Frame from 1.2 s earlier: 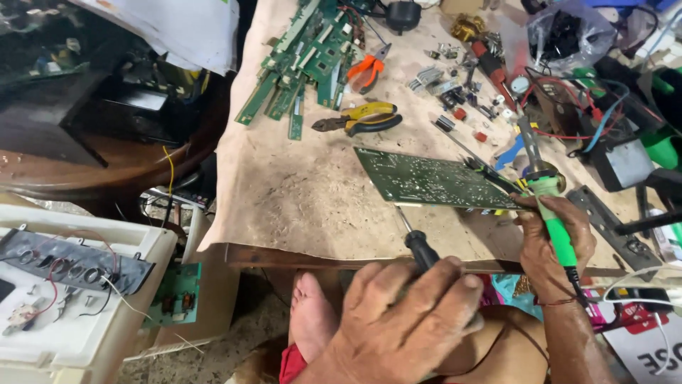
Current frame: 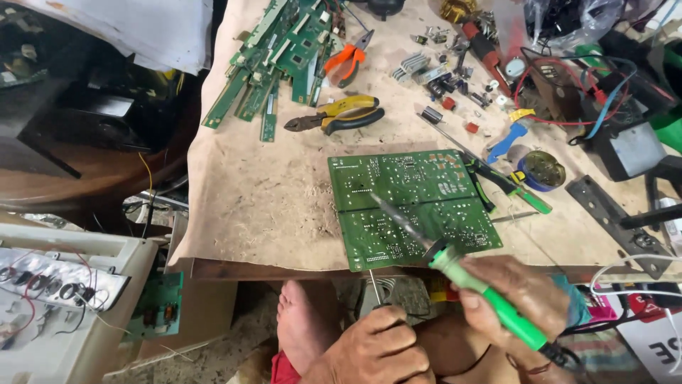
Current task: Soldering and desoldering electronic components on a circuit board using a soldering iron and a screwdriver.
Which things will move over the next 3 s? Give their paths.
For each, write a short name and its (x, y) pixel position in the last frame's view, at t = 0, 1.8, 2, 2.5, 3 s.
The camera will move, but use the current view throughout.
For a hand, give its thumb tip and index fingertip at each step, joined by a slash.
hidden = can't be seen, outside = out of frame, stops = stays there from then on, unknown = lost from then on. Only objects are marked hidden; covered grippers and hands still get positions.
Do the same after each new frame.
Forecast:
green-handled soldering iron: (464, 277) (463, 340) (476, 353) (462, 339) (460, 339)
left hand: (439, 364)/(407, 373) (389, 313)/(386, 314) (470, 335)/(490, 326) unknown
right hand: (466, 295)/(452, 274) (467, 375)/(473, 344) outside/(497, 358) (471, 376)/(478, 340) (456, 379)/(473, 342)

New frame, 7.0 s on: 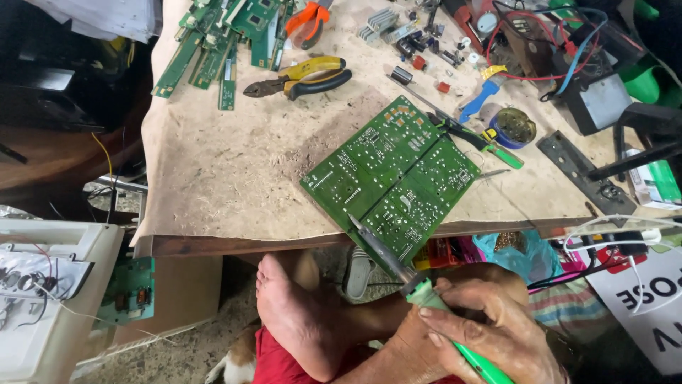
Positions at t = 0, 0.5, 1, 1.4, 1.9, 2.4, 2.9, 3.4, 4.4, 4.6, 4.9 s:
green-handled soldering iron: (428, 300) (444, 298) (445, 292) (448, 277) (448, 275) (448, 272) (449, 268) stops
right hand: (433, 337)/(424, 307) (443, 334)/(432, 309) (462, 325)/(452, 293) (467, 302)/(456, 278) (470, 296)/(456, 278) (469, 289)/(454, 270) (475, 282)/(460, 265) (476, 277)/(461, 260) (475, 278)/(461, 261) stops

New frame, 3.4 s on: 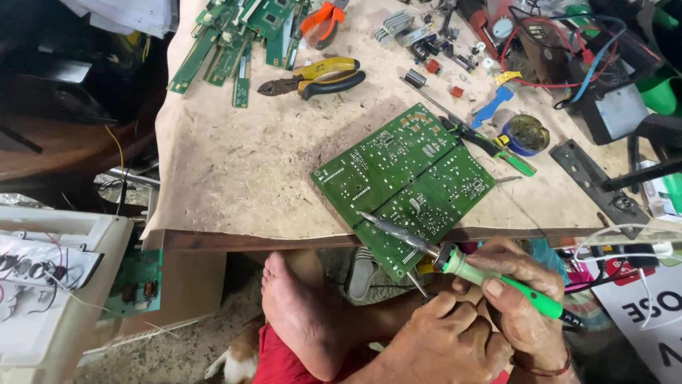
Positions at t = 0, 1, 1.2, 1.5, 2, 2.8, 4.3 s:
left hand: (488, 317)/(484, 329) (484, 330)/(479, 339) (483, 330)/(479, 343) (482, 324)/(478, 335) (483, 327)/(476, 340) (482, 323)/(481, 334) (483, 322)/(480, 327)
right hand: (487, 280)/(472, 263) (485, 282)/(471, 263) (483, 285)/(471, 266) (483, 285)/(469, 267) (482, 284)/(470, 268) (473, 291)/(464, 268) (467, 285)/(466, 262)

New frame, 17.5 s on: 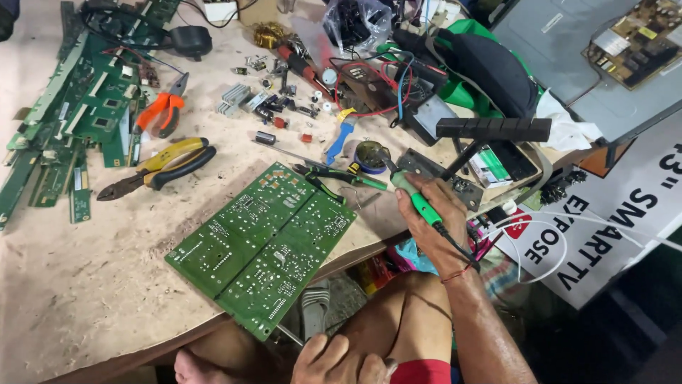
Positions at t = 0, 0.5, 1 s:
green-handled soldering iron: (410, 192) (407, 192) (435, 220)
right hand: (396, 191)/(404, 181) (394, 196)/(398, 181) (429, 225)/(430, 211)

